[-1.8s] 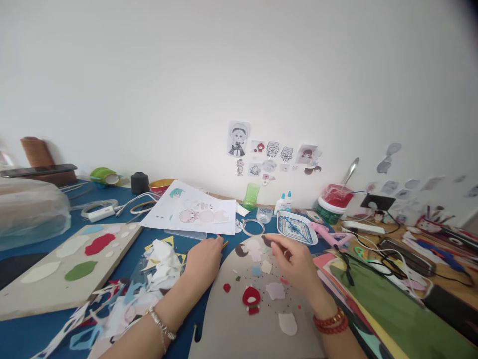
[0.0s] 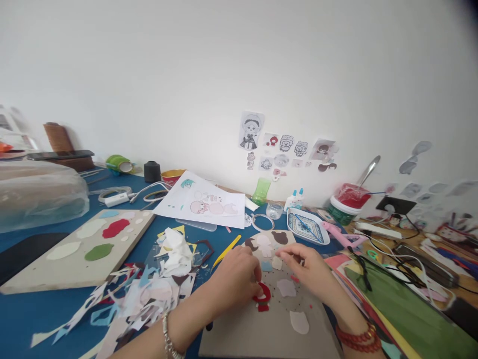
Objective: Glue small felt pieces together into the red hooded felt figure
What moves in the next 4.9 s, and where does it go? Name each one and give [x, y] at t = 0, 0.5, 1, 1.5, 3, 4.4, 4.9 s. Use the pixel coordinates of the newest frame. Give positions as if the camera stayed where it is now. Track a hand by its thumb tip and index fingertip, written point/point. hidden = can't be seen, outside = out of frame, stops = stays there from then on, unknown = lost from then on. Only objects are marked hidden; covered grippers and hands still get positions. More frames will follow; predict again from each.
red hooded felt figure: [263, 296] [263, 294] [265, 278] [260, 291] stops
left hand: [262, 296]/[259, 285] [260, 286]/[262, 273] [238, 254]/[244, 257] [246, 270]/[253, 271] [233, 273]/[241, 273] [270, 259]/[273, 267] [270, 254]/[273, 259]
right hand: [281, 252]/[276, 257] [270, 285]/[269, 287] [271, 267]/[274, 280] [270, 279]/[270, 288] [271, 260]/[277, 277] [275, 256]/[269, 263] [276, 257]/[273, 262]

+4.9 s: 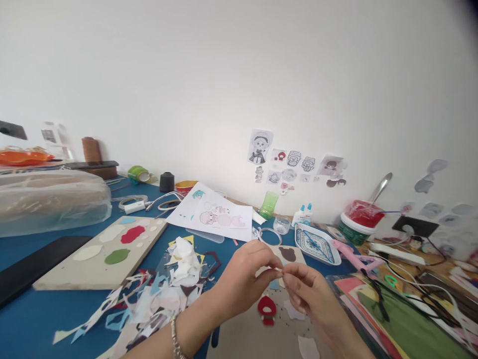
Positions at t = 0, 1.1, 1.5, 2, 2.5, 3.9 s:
pink hot glue gun: [356, 258] [356, 258] [356, 258] [356, 258] [356, 258] [343, 249]
small cream felt piece: [282, 271] [283, 271] [284, 277] [281, 282] [279, 276] [260, 271]
left hand: [279, 269]/[281, 274] [285, 274]/[282, 279] [285, 278]/[282, 283] [277, 283]/[277, 289] [277, 276]/[276, 284] [257, 269]/[259, 276]
right hand: [284, 272]/[281, 279] [289, 265]/[283, 274] [286, 271]/[287, 281] [282, 278]/[283, 289] [282, 273]/[282, 283] [342, 255]/[348, 251]

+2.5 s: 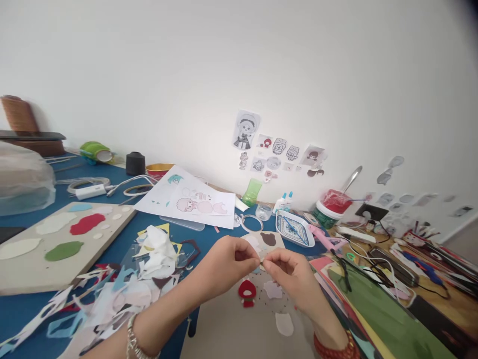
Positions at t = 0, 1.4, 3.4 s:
pink hot glue gun: [326, 239] [316, 233] hidden
small cream felt piece: [261, 262] [242, 259] hidden
left hand: [259, 262]/[258, 270] [239, 258]/[240, 264] [220, 304]/[234, 298]
right hand: [264, 259]/[263, 268] [315, 238]/[320, 235] unknown

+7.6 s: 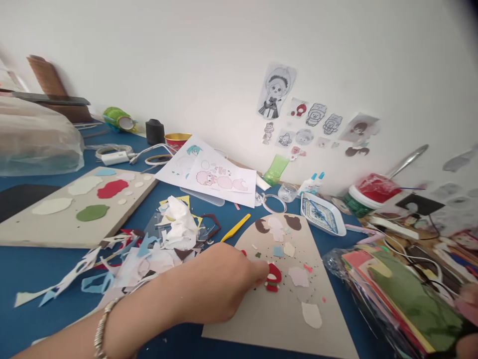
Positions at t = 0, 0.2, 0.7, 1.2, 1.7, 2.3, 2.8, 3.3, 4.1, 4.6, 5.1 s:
small cream felt piece: hidden hidden [266, 265] [283, 243] [279, 244] [279, 245] hidden hidden hidden hidden hidden
left hand: [235, 287]/[247, 291] [250, 282]/[251, 290] [261, 259]/[258, 271] [278, 241]/[278, 250] [272, 243]/[272, 251] [270, 247]/[273, 251] [249, 264]/[252, 273] [253, 266]/[255, 273] stops

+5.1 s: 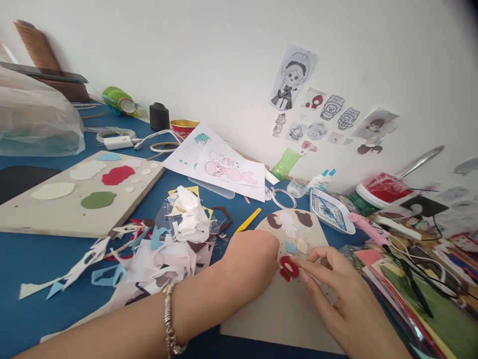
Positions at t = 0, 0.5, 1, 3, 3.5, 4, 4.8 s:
red hooded felt figure: [288, 267] [288, 265] [287, 267] [319, 247] [310, 242] [323, 262] [312, 247]
left hand: [269, 260]/[269, 267] [280, 269]/[277, 260] [282, 269]/[275, 262] [311, 242]/[299, 243] [304, 238]/[293, 240] [314, 254]/[301, 252] [306, 233]/[301, 242]
right hand: [308, 271]/[290, 259] [306, 267]/[300, 266] [292, 264]/[295, 265] unknown

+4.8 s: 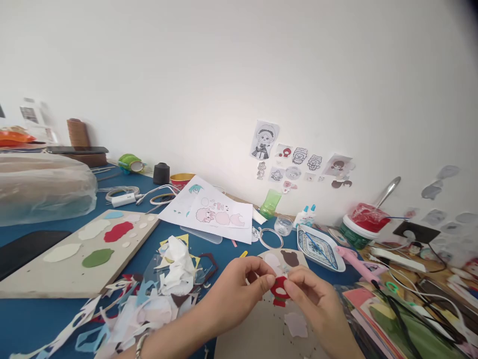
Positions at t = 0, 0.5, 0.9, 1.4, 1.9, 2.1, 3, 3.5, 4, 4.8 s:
left hand: [277, 275]/[276, 286] [275, 284]/[273, 295] [275, 289]/[271, 300] [276, 285]/[273, 296] [279, 284]/[274, 297] [279, 282]/[274, 295] [280, 280]/[273, 291] [283, 289]/[278, 295] [285, 290]/[278, 300] [284, 288]/[275, 294]
right hand: [287, 278]/[289, 296] [290, 279]/[288, 297] [289, 283]/[289, 296] [354, 291]/[339, 307] [287, 284]/[284, 306] [286, 283]/[284, 305] [288, 282]/[285, 301] [289, 283]/[285, 302] [290, 285]/[288, 306] [301, 276]/[289, 292]

